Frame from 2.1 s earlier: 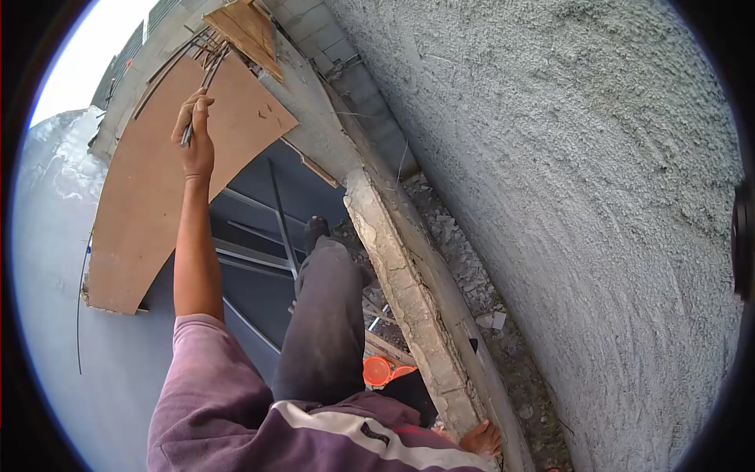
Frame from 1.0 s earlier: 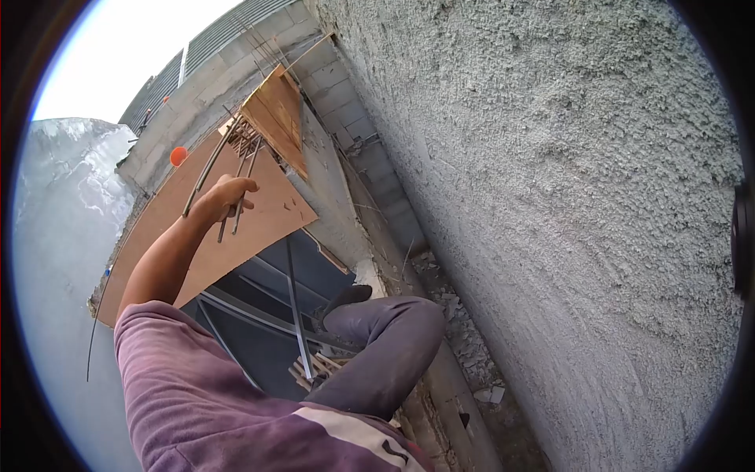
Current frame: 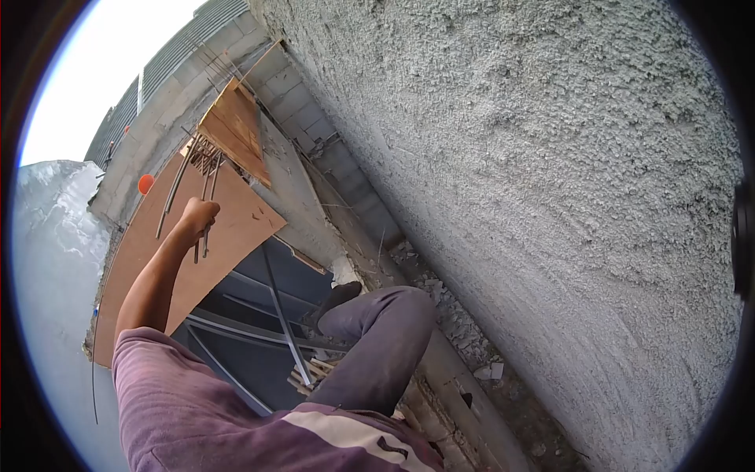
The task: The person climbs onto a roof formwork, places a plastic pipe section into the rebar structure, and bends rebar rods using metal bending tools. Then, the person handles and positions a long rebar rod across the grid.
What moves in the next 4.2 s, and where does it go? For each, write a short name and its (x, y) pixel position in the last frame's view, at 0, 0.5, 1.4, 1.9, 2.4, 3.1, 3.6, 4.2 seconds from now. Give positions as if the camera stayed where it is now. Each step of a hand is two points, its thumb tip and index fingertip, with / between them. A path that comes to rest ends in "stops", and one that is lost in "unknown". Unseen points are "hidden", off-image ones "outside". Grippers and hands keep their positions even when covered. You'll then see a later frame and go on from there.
right hand: (493, 461)/(514, 468) outside (496, 468)/outside (497, 468)/outside unknown

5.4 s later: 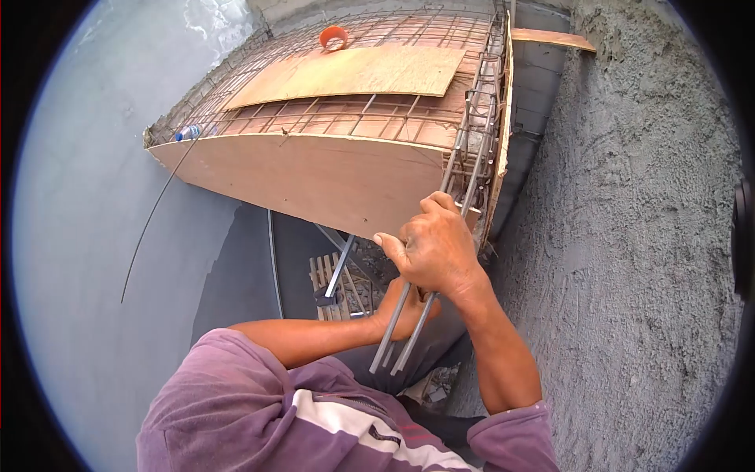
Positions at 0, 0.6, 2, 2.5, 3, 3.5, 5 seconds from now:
left hand: (435, 303)/(429, 294) (437, 314)/(439, 300) (370, 141)/(353, 135) (377, 137)/(357, 138) (447, 249)/(402, 221) (449, 280)/(410, 263) (456, 303)/(411, 255)
right hand: (385, 240)/(412, 243) (385, 235)/(408, 236) (404, 226)/(410, 203) unknown

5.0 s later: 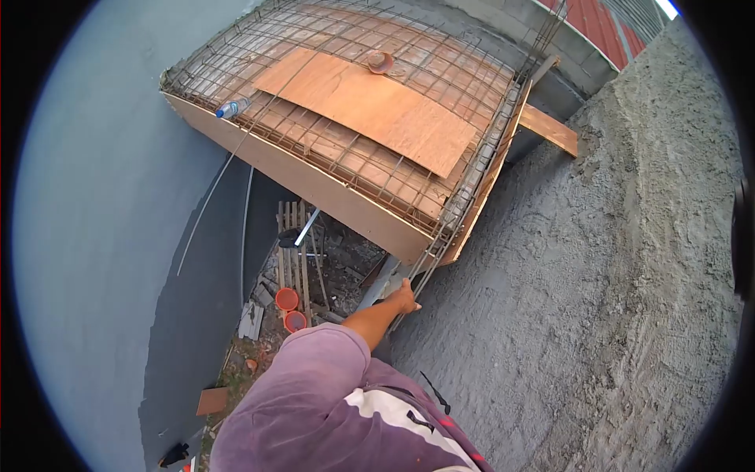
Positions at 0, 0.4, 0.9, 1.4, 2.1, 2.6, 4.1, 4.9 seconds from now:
left hand: (419, 307)/(402, 277) (418, 308)/(402, 279) (418, 308)/(403, 280) (418, 308)/(404, 285) (420, 308)/(402, 279) (421, 300)/(403, 280) (419, 301)/(401, 283) (339, 359)/(328, 354)

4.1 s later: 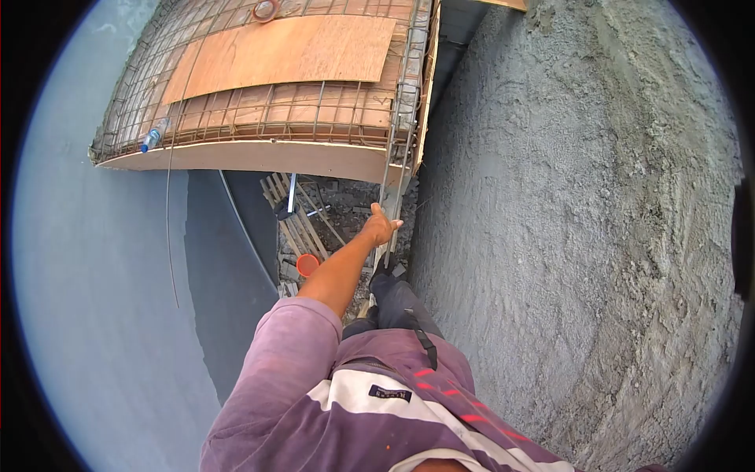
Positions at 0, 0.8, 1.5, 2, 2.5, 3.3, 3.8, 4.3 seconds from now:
left hand: (401, 222)/(376, 211) (344, 316)/(333, 315) (334, 345)/(334, 350) (287, 256)/(296, 259) (282, 204)/(297, 206) (264, 189)/(287, 196) (337, 127)/(353, 142) (392, 74)/(392, 98)

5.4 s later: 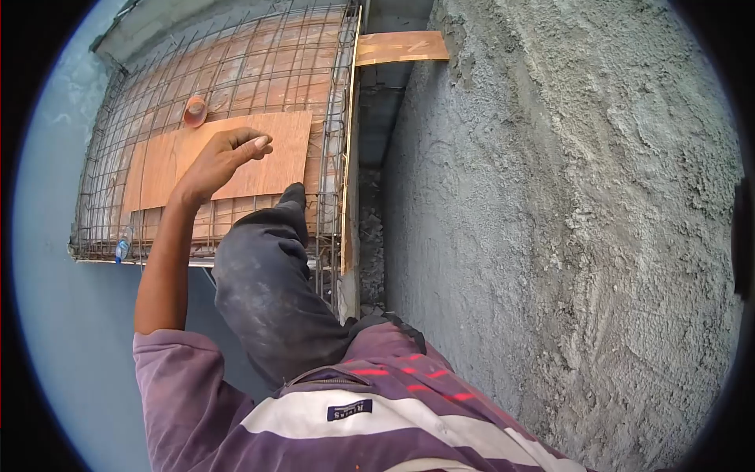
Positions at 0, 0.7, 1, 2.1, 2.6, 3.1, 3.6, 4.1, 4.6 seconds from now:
left hand: (263, 139)/(267, 142) (554, 105)/(539, 63) (618, 168)/(611, 83) (580, 34)/outside unknown
right hand: (647, 396)/(694, 367) (566, 406)/(603, 382) (571, 413)/(607, 388) unknown

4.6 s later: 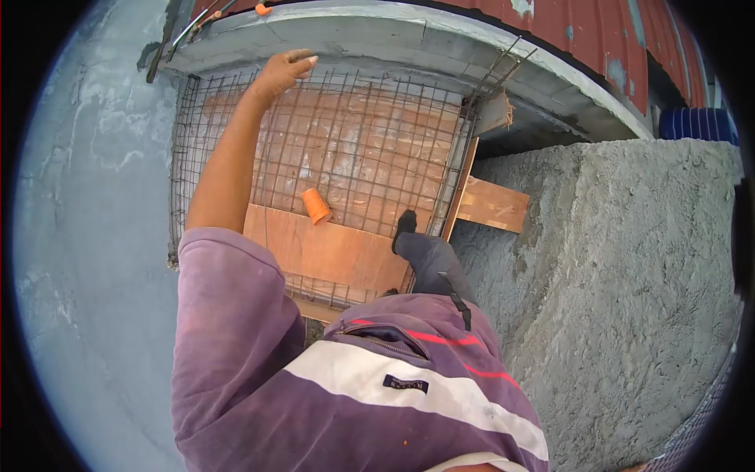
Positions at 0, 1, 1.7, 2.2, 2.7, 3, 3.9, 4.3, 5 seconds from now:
left hand: (318, 62)/(308, 58) (402, 105)/(395, 96) (401, 90)/(395, 79) (329, 158)/(321, 150) (294, 272)/(294, 275) (286, 265)/(288, 266) (237, 262)/(242, 262) (280, 233)/(284, 238) (313, 212)/(319, 215)

